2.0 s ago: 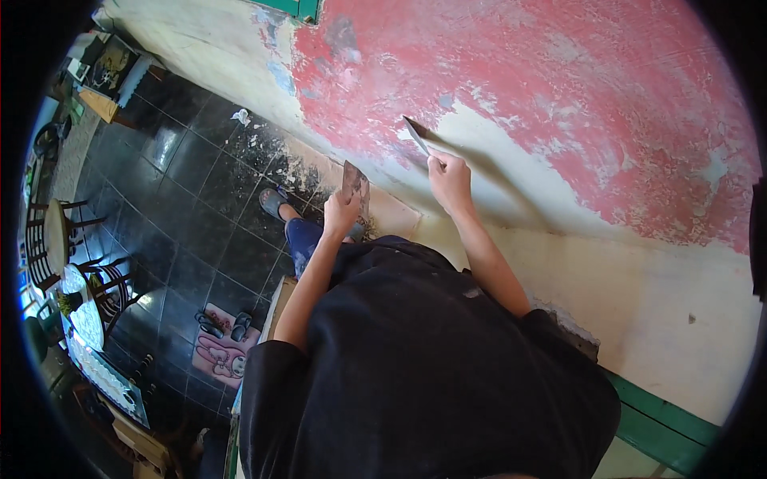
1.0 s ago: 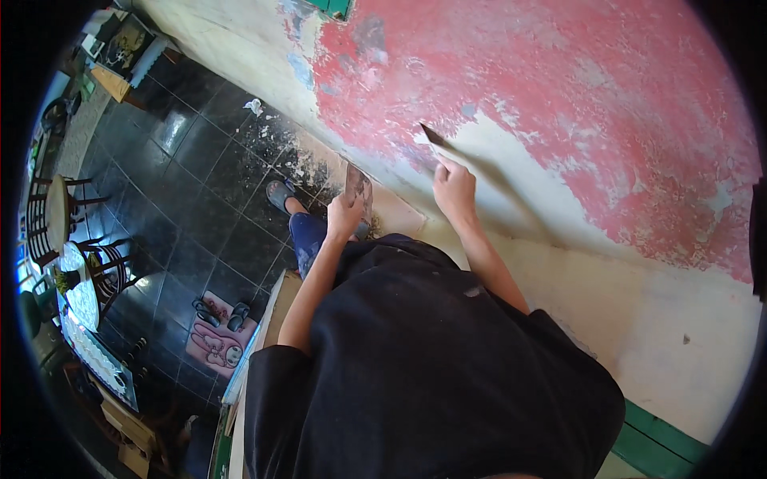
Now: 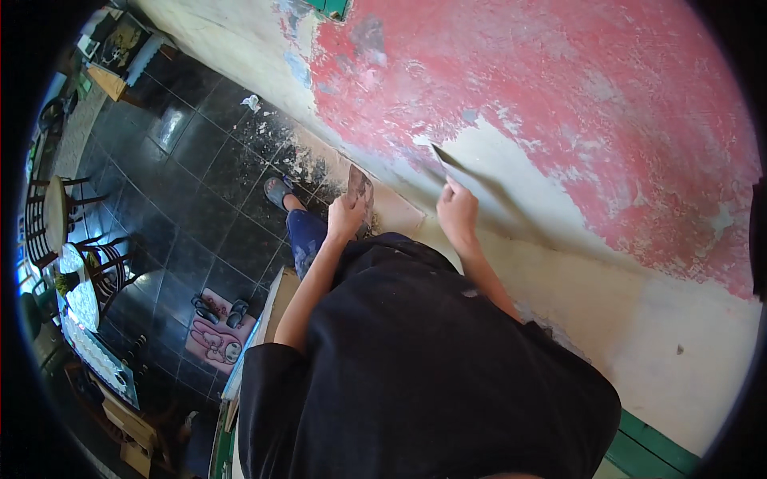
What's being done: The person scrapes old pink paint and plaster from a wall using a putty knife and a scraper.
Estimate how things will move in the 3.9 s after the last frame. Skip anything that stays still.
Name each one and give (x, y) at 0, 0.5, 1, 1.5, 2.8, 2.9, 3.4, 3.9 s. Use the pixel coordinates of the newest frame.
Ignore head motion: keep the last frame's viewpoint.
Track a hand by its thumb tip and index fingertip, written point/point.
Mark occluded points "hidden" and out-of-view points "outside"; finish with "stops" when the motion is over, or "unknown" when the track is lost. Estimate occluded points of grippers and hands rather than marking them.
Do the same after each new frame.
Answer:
putty knife with handle: (446, 166) (445, 165) (447, 167) (443, 162) (438, 165) (426, 160) (434, 163) (427, 160)
right hand: (452, 185)/(452, 177) (449, 181)/(449, 172) (452, 184)/(452, 176) (448, 180)/(447, 172) (437, 182)/(438, 173) (431, 177)/(432, 170) stops

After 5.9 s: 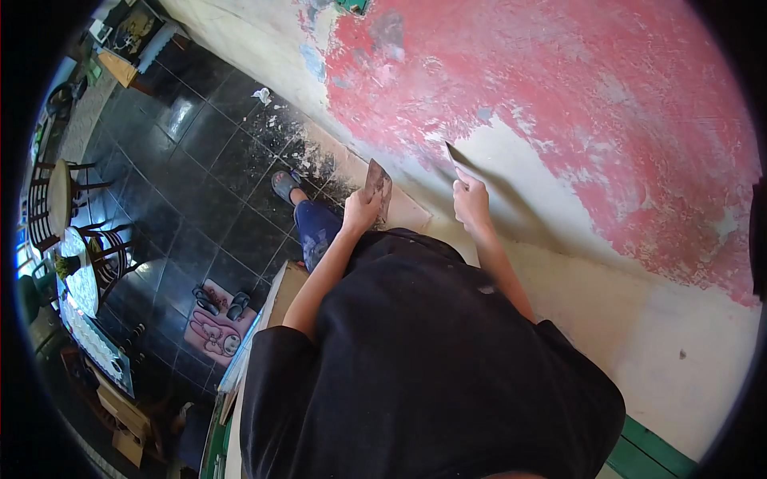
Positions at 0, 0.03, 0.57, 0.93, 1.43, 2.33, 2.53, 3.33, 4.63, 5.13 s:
putty knife with handle: (455, 162) (453, 160) (446, 157) (444, 155) (432, 153) (436, 150) (442, 153) (436, 150) (446, 154) (447, 156)
right hand: (456, 179)/(456, 165) (455, 179)/(455, 164) (448, 175)/(449, 162) (444, 172)/(442, 163) (438, 172)/(438, 164) (438, 167)/(439, 153) (441, 171)/(441, 158) (441, 170)/(439, 162) (448, 175)/(447, 165) (449, 178)/(450, 165)

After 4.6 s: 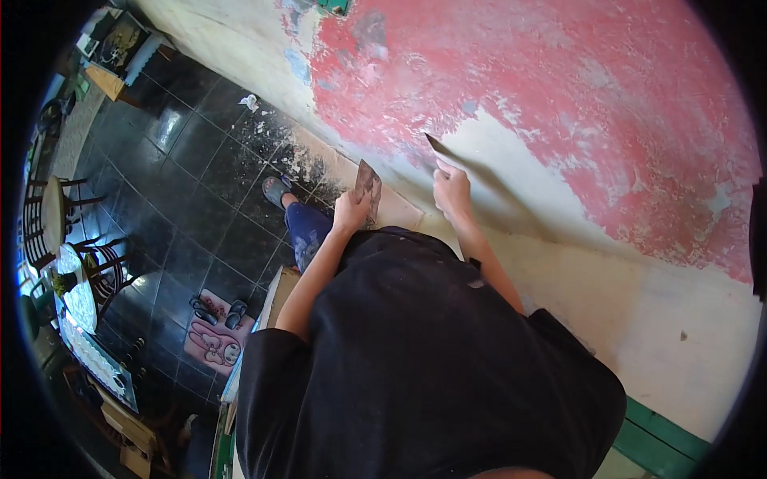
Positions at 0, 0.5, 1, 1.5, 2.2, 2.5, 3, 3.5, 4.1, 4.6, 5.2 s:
putty knife with handle: (436, 151) (438, 152) (440, 153) (439, 151) (429, 147) (427, 145) (433, 146) (412, 140) (404, 138) (370, 159) (383, 154)
flat rectangular metal scraper: (368, 184) (365, 181) (371, 183) (373, 182) (369, 178) (365, 178) (367, 181) (347, 184) (339, 182) (338, 179) (355, 163)
left hand: (369, 192)/(364, 199) (366, 189)/(361, 194) (371, 191)/(363, 196) (372, 191)/(366, 195) (371, 188)/(364, 193) (367, 189)/(360, 194) (368, 190)/(361, 195) (349, 192)/(345, 198) (342, 188)/(337, 193) (337, 186)/(328, 183) (345, 162)/(344, 160)
right hand: (439, 172)/(438, 162) (441, 174)/(441, 161) (440, 174)/(439, 163) (438, 170)/(435, 160) (435, 167)/(434, 155) (433, 168)/(432, 159) (435, 166)/(433, 154) (412, 156)/(410, 145) (408, 150)/(408, 142) (376, 168)/(372, 157) (389, 160)/(380, 162)

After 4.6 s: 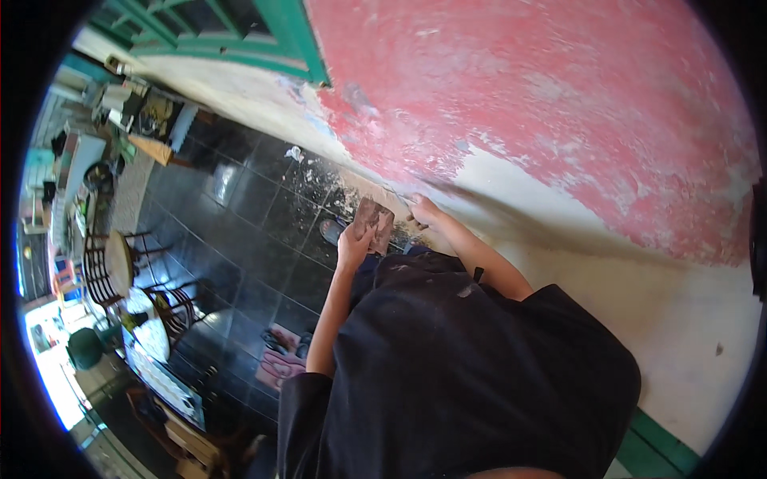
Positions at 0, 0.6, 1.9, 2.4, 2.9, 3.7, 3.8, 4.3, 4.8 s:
putty knife with handle: (404, 199) (412, 195) (424, 171) (431, 176) (433, 184) stops
flat rectangular metal scraper: (374, 224) (385, 208) (324, 172) (348, 167) (349, 167) (359, 158) (364, 155) (385, 125) (387, 113)
left hand: (374, 230)/(367, 228) (376, 209)/(376, 206) (318, 168)/(320, 165) (342, 161)/(341, 159) (345, 161)/(346, 154) (352, 155)/(355, 148) (354, 152)/(360, 145) (365, 122)/(374, 117) (372, 106)/(375, 101)
right hand: (410, 207)/(406, 197) (417, 199)/(412, 201) (410, 168)/(413, 166) (420, 180)/(424, 176) (420, 189)/(427, 183) stops

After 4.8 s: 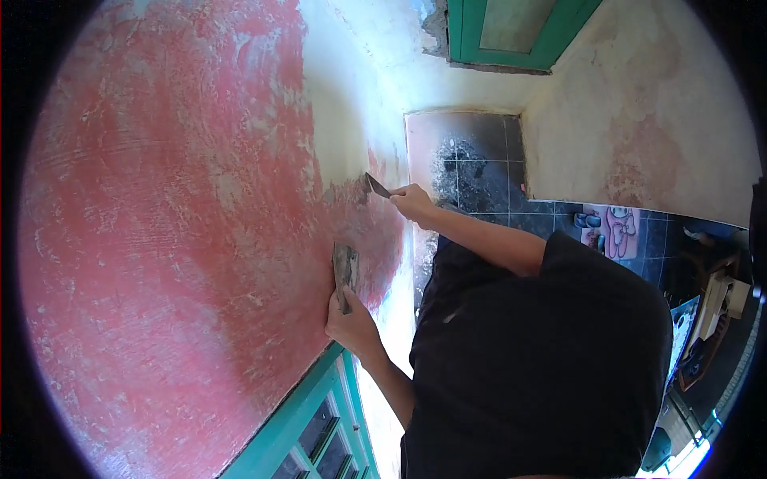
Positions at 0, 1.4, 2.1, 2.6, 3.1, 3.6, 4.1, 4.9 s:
putty knife with handle: (382, 189) (384, 191) (376, 199) stops
right hand: (396, 198)/(388, 193) (395, 198)/(388, 194) (387, 216)/(383, 208) (387, 216)/(383, 208) (389, 214)/(385, 207) (389, 215)/(384, 208) (388, 211)/(383, 202) (387, 210)/(382, 202)

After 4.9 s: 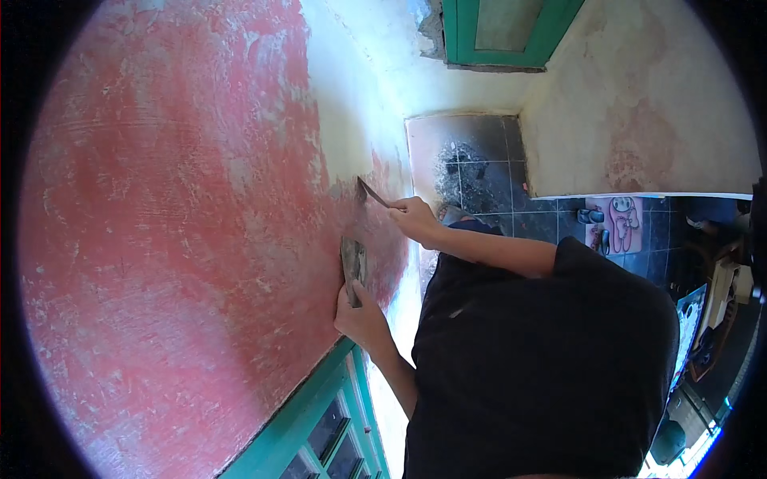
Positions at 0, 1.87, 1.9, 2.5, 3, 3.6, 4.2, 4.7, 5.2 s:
putty knife with handle: (376, 196) (374, 187) (375, 185) (373, 197) (370, 197) (372, 186) (370, 202) (413, 212) (387, 171)
flat rectangular metal scraper: (354, 267) (353, 267) (354, 266) (354, 265) (353, 268) (353, 268) (353, 268) (403, 288) (392, 199)
left hand: (357, 284)/(350, 282) (356, 284)/(350, 283) (356, 284)/(351, 283) (357, 283)/(351, 282) (357, 283)/(352, 282) (355, 284)/(350, 284) (354, 285)/(349, 283) (386, 286)/(374, 275) (372, 198)/(375, 197)
right hand: (390, 209)/(385, 201) (389, 204)/(383, 196) (389, 204)/(383, 195) (388, 205)/(381, 196) (388, 204)/(383, 196) (384, 207)/(380, 199) (388, 219)/(387, 210) (437, 225)/(441, 227) (411, 180)/(413, 187)

